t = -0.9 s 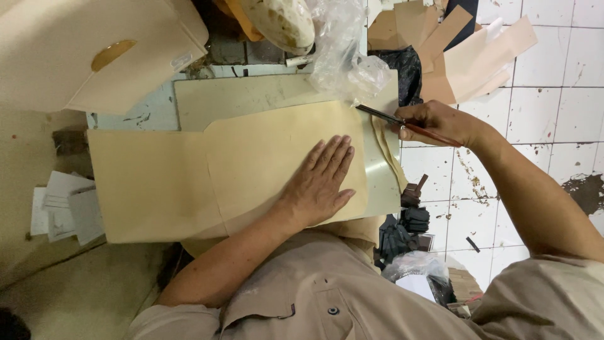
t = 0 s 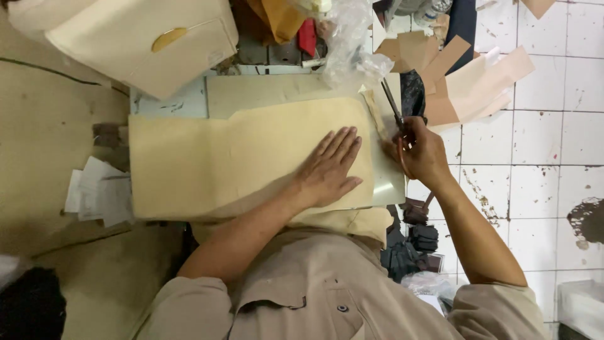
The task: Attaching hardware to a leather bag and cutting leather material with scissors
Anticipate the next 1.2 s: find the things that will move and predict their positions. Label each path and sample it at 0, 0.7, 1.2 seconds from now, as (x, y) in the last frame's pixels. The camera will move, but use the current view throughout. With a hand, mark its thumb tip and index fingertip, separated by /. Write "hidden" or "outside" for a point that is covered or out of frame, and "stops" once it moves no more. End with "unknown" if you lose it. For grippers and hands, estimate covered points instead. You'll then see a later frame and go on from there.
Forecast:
scissors with red handles: (400, 125) (506, 202) (414, 215)
thin beige leather offcut strip: (381, 127) (463, 216) hidden
left hand: (361, 181)/(358, 140) (241, 248)/(237, 240) (280, 258)/(282, 245)
right hand: (393, 139)/(404, 126) (475, 204)/(490, 202) (395, 222)/(409, 219)

